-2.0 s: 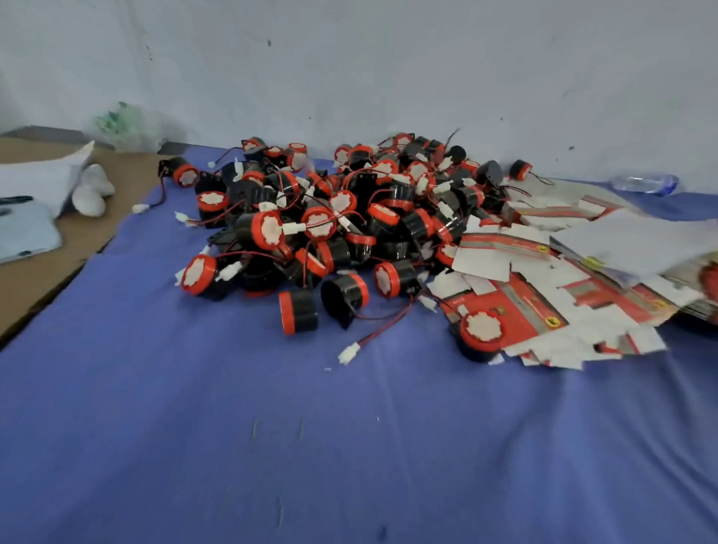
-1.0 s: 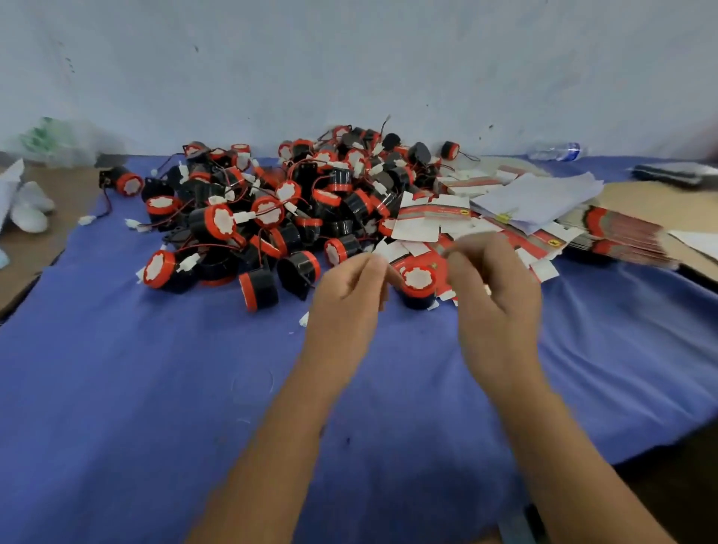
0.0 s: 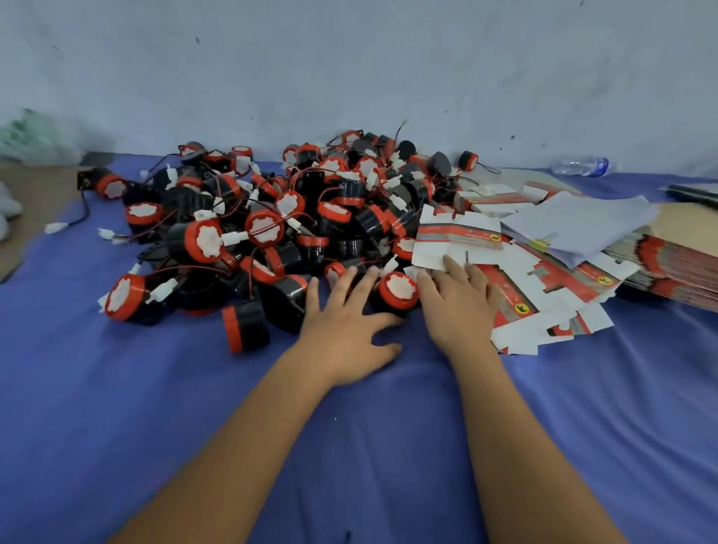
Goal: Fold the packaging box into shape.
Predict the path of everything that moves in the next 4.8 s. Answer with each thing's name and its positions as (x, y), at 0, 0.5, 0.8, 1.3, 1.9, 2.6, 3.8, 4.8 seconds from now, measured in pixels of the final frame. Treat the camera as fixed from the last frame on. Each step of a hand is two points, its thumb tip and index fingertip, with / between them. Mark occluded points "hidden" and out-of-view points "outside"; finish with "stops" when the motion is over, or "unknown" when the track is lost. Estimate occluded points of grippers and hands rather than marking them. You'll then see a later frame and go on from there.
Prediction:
red and white packaging box: (458, 240) (481, 256) (496, 220) (322, 273) (368, 263) (315, 277) (338, 295) (344, 295)
red and black wired headlamp: (285, 301) (272, 268) (268, 275) stops
left hand: (397, 340)/(404, 311) (376, 284)/(356, 231) (332, 282)/(356, 254) (289, 280)/(302, 265) (347, 293)/(354, 294) (268, 246)/(258, 250) (314, 278)/(342, 258) (333, 297)/(324, 258)
right hand: (424, 271)/(424, 270) (424, 320)/(457, 288) (464, 313)/(480, 256) (326, 360)/(316, 359) (364, 275)/(361, 259) (314, 309)/(329, 277) (359, 282)/(362, 268) (375, 288)/(367, 271)

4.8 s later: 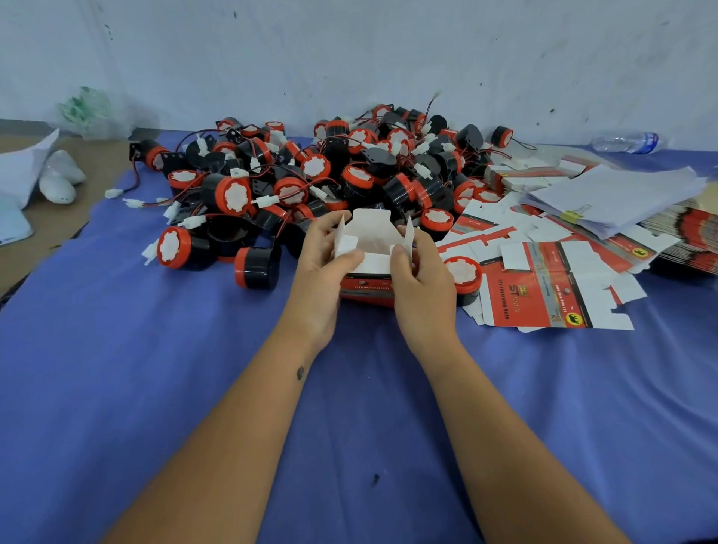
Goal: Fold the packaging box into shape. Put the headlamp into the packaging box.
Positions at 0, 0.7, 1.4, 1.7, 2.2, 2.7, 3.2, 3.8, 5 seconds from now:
red and white packaging box: (371, 258) (362, 264) (368, 274) (370, 274) (370, 275) (376, 267) (375, 264) (360, 274) (349, 260)
red and black wired headlamp: (463, 278) (463, 278) (463, 278) (463, 278) (463, 278) (463, 278) (463, 278) (463, 278) (436, 248)
left hand: (362, 254)/(354, 216) (335, 247)/(348, 213) (360, 257)/(367, 249) (359, 265)/(363, 230) (350, 233)/(372, 229) (364, 261)/(372, 215) (351, 231)/(379, 236) (345, 241)/(349, 236) (350, 246)/(315, 192)
right hand: (402, 248)/(395, 234) (398, 237)/(385, 210) (378, 259)/(374, 245) (381, 266)/(379, 237) (389, 244)/(378, 235) (389, 268)/(380, 235) (390, 250)/(386, 235) (391, 262)/(387, 238) (426, 248)/(430, 238)

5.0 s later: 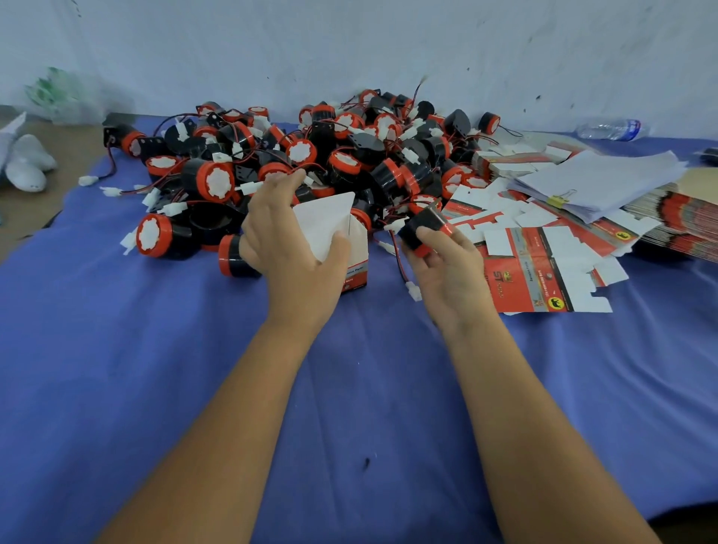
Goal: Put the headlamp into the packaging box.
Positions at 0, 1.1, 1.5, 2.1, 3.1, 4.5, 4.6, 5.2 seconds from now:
red and white packaging box: (337, 245) (337, 273) (341, 277) (344, 254) (348, 261) stops
red and black wired headlamp: (425, 231) (351, 231) (352, 252) (342, 262) (352, 187) (340, 204) (339, 208) (339, 245)
left hand: (338, 231)/(301, 176) (317, 215)/(336, 207) (323, 239)/(342, 207) (362, 291)/(338, 214) (315, 196)/(332, 182) (343, 249)/(323, 203) (341, 249)/(330, 211) (341, 248)/(339, 221)
right hand: (414, 233)/(419, 224) (357, 255)/(364, 203) (366, 266)/(353, 226) (336, 250)/(326, 251) (381, 217)/(373, 210) (346, 221)/(351, 173) (347, 226)/(348, 181) (344, 246)/(346, 223)

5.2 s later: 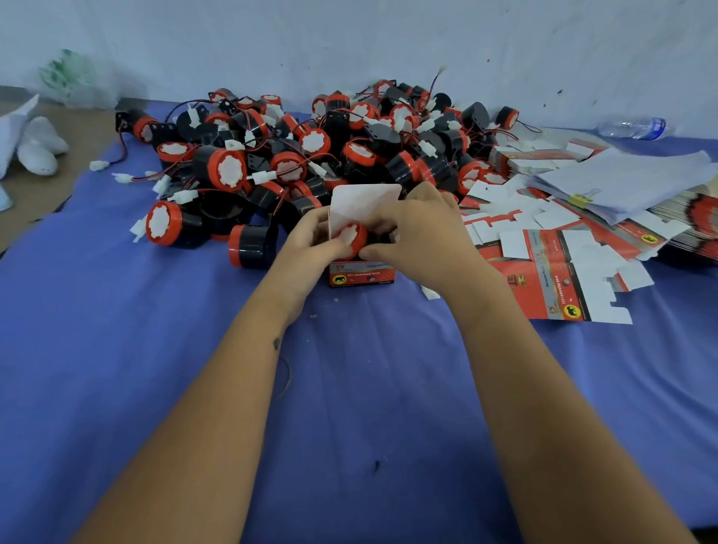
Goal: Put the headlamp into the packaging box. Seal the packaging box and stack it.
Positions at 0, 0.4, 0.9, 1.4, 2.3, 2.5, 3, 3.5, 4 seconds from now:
red and black wired headlamp: (353, 240) (356, 242) (359, 242) (361, 249) (360, 250) (362, 250) stops
left hand: (355, 242)/(353, 214) (353, 226)/(345, 213) (359, 228)/(347, 215) (363, 247)/(367, 221) (365, 249)/(370, 217) (366, 249)/(367, 218) (352, 227)/(367, 218) (352, 226)/(362, 220) (348, 230)/(327, 210)
right hand: (357, 240)/(360, 216) (439, 189)/(436, 192) (400, 203)/(401, 208) (390, 221)/(379, 205) (380, 226)/(375, 218) (381, 232)/(378, 232) (404, 233)/(393, 230) (406, 238)/(392, 235) (394, 238)/(399, 231)

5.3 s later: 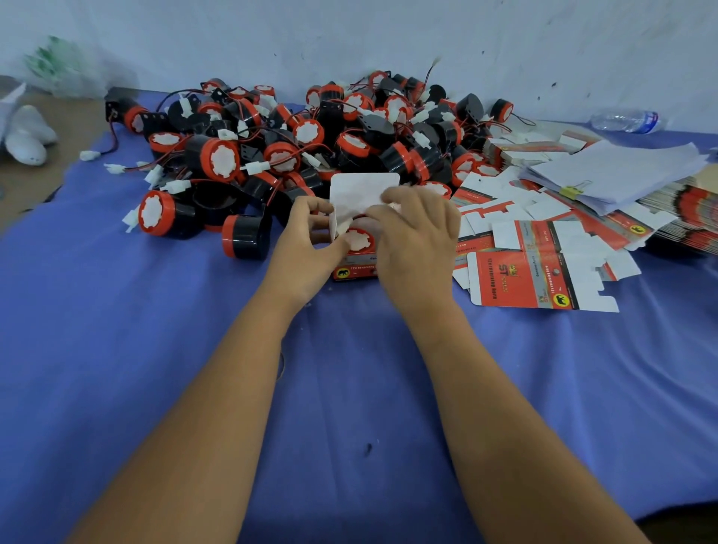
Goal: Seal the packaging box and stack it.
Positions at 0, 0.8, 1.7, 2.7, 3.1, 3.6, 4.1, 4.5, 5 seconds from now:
left hand: (353, 234)/(336, 206) (362, 256)/(340, 208) (360, 231)/(345, 206) (359, 232)/(347, 226) (359, 233)/(355, 234) (342, 214)/(361, 226) (349, 228)/(346, 204) (349, 233)/(356, 223) (356, 235)/(354, 201)
right hand: (388, 221)/(375, 211) (363, 231)/(359, 227) (384, 228)/(374, 222) (387, 226)/(388, 218) (393, 227)/(376, 228) (383, 226)/(378, 242) (375, 231)/(386, 206) (382, 233)/(374, 217) (401, 205)/(423, 192)

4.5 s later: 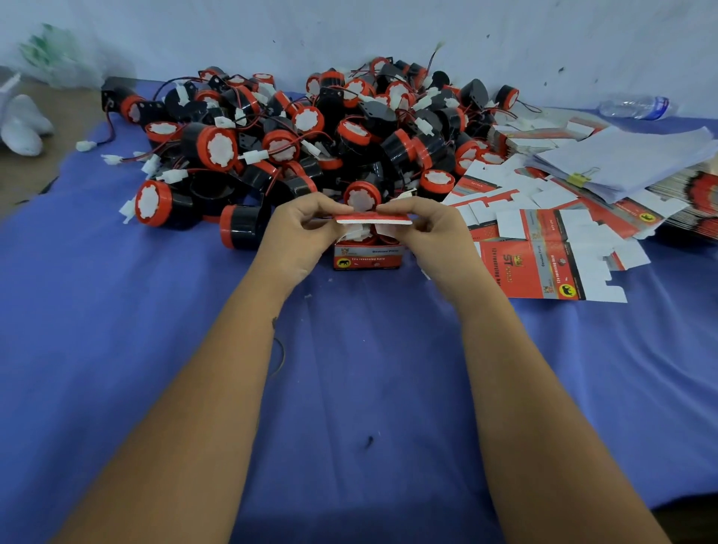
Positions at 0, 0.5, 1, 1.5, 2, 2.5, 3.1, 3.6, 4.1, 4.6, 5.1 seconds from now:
left hand: (349, 222)/(356, 212) (356, 224)/(354, 189) (356, 238)/(361, 196) (352, 237)/(361, 205) (358, 232)/(362, 203) (362, 232)/(363, 205) (356, 234)/(364, 206) (357, 235)/(364, 204) (359, 232)/(365, 194) (353, 226)/(335, 170) (350, 224)/(360, 199)
right hand: (384, 222)/(375, 206) (402, 193)/(425, 179) (354, 227)/(347, 230) (362, 224)/(359, 217) (378, 220)/(359, 217) (391, 211)/(361, 219) (386, 228)/(386, 236) (389, 228)/(389, 237) (378, 219)/(395, 216) (395, 218)/(393, 239) (378, 221)/(401, 201)

